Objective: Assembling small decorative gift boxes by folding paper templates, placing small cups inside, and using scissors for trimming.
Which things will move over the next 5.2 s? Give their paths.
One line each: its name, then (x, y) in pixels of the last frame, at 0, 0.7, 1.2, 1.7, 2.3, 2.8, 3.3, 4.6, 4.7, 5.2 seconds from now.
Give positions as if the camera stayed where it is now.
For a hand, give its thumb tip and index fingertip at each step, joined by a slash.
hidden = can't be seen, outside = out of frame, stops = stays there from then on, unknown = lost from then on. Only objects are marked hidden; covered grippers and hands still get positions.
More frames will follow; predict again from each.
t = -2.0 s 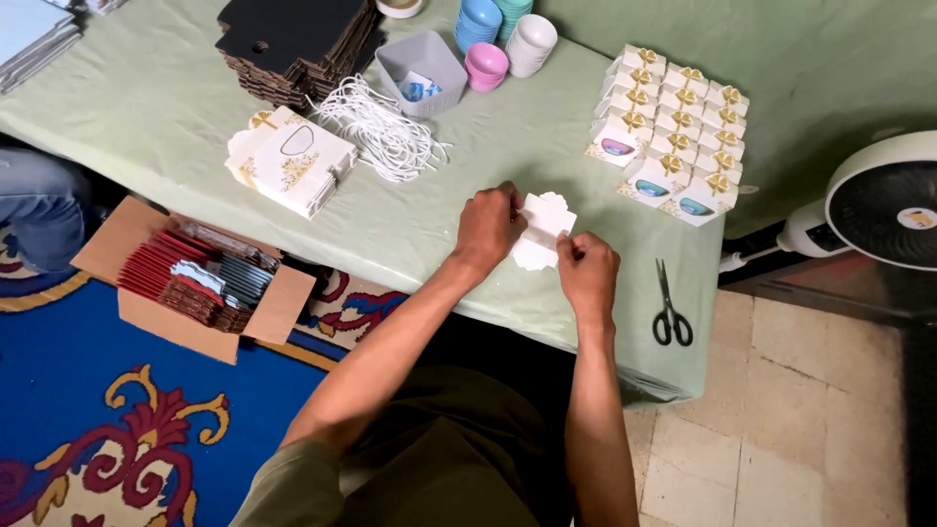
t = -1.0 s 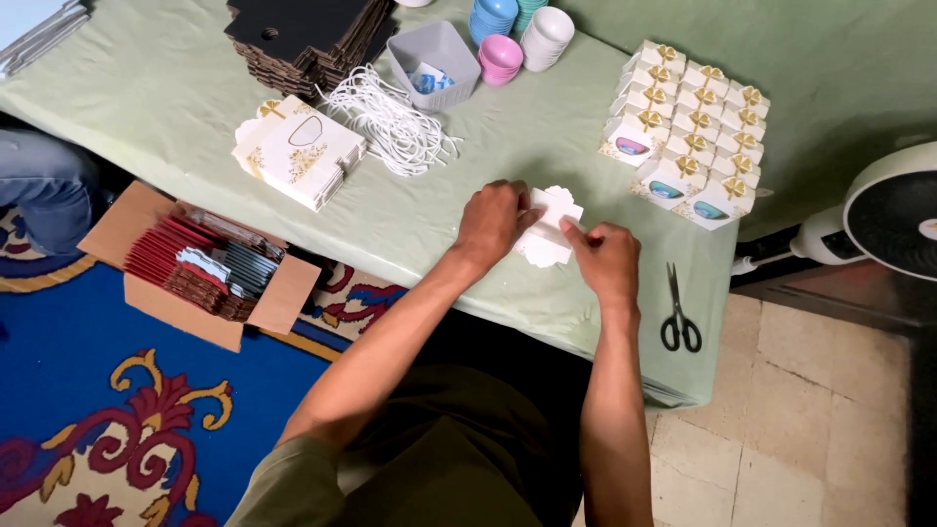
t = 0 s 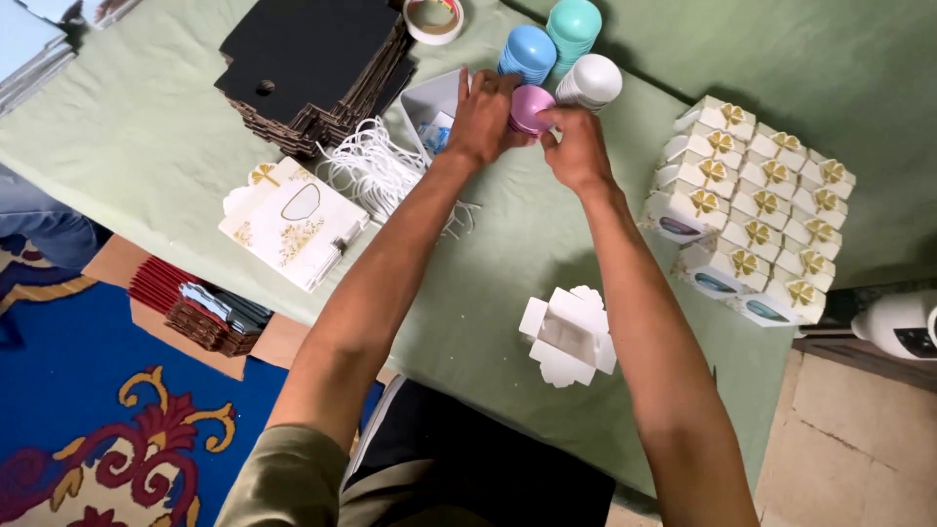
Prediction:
white paper gift box with window: (568, 337) (568, 337) (568, 337) (568, 337) (571, 342) (567, 330) (563, 322) (547, 322) stops
small pink cup: (531, 108) (533, 114) (560, 151) (592, 261) (597, 291) (576, 306) (564, 312) stops
left hand: (533, 144)/(517, 76) (533, 147)/(519, 92) (553, 184)/(567, 121) (580, 308)/(600, 241) (580, 368)/(592, 285) (565, 322)/(581, 301) (558, 327)/(572, 310) (482, 219)/(488, 216) (435, 166)/(449, 164) (411, 92)/(412, 100)
right hand: (543, 133)/(534, 113) (547, 134)/(540, 138) (583, 169)/(578, 162) (633, 270)/(623, 253) (614, 318)/(634, 284) (575, 333)/(599, 294) (570, 344)/(579, 323) (547, 237)/(543, 225) (498, 198)/(505, 192) (432, 122)/(433, 112)

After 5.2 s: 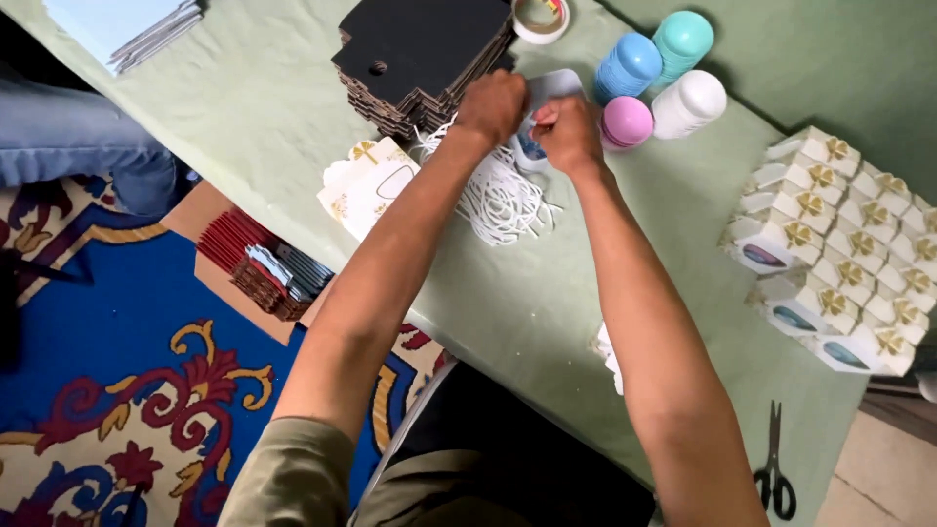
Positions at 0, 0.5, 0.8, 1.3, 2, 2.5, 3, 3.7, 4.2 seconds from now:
white paper gift box with window: (608, 353) (608, 353) (608, 353) (608, 353) (608, 353) (670, 334) (652, 339) (650, 328) (646, 324)
small pink cup: (642, 341) (642, 341) (642, 341) (642, 341) (642, 341) (666, 327) (642, 338) (643, 321) (639, 319)
small blue and white packet: hidden (537, 131) (542, 132) (550, 119) (676, 253) (700, 336) (685, 328) (677, 312) (654, 335)
left hand: (516, 100)/(515, 108) (522, 113)/(520, 106) (533, 123)/(527, 110) (545, 111)/(542, 113) (658, 250)/(659, 241) (642, 367)/(670, 353) (660, 342)/(664, 341) (661, 316)/(666, 316) (658, 309)/(666, 311)
right hand: (529, 131)/(531, 121) (539, 140)/(537, 132) (533, 144)/(541, 132) (535, 126)/(548, 123) (691, 253)/(695, 242) (715, 343)/(719, 332) (693, 332)/(698, 318) (690, 322)/(682, 307) (678, 316)/(673, 307)

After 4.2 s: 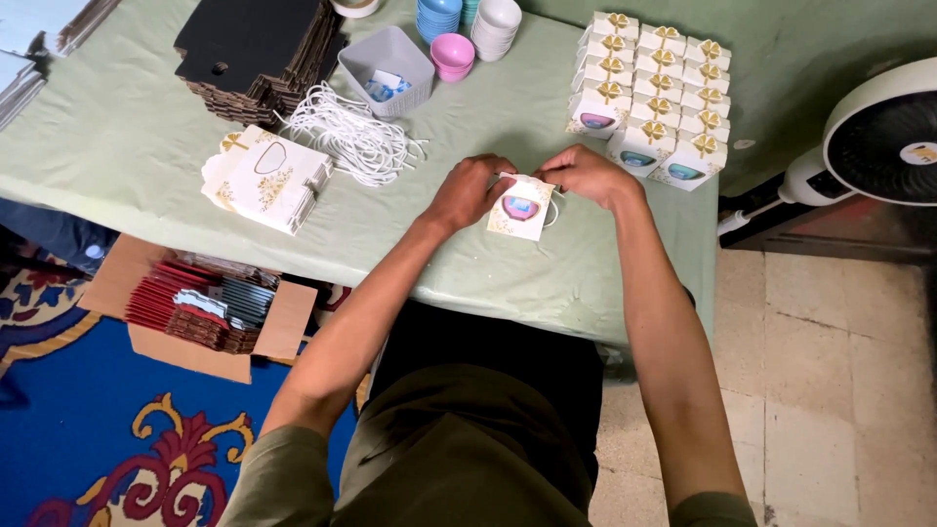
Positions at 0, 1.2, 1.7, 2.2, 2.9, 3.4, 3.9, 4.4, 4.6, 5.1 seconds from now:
left hand: (509, 179)/(517, 178) (512, 217)/(522, 213) (488, 205)/(480, 199) (496, 209)/(490, 194) (510, 210)/(514, 201) (521, 218)/(523, 209) (518, 228)/(516, 215) (522, 239)/(515, 213) (523, 260)/(518, 203) (508, 234)/(509, 224)
right hand: (532, 181)/(528, 178) (561, 211)/(569, 206) (560, 220)/(569, 216) (560, 218)/(568, 213) (541, 218)/(553, 208) (534, 223)/(548, 212) (538, 234)/(545, 216) (537, 232)/(545, 215) (553, 215)/(564, 197) (547, 204)/(558, 184)

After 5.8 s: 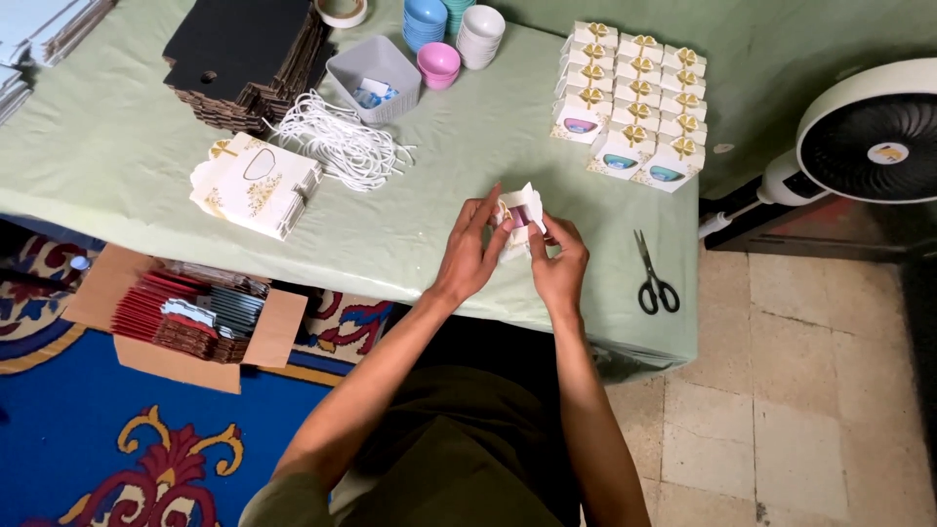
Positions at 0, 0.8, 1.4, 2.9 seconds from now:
right hand: (531, 227)/(538, 210) (528, 198)/(535, 209) (530, 203)/(532, 199) (526, 205)/(527, 214)

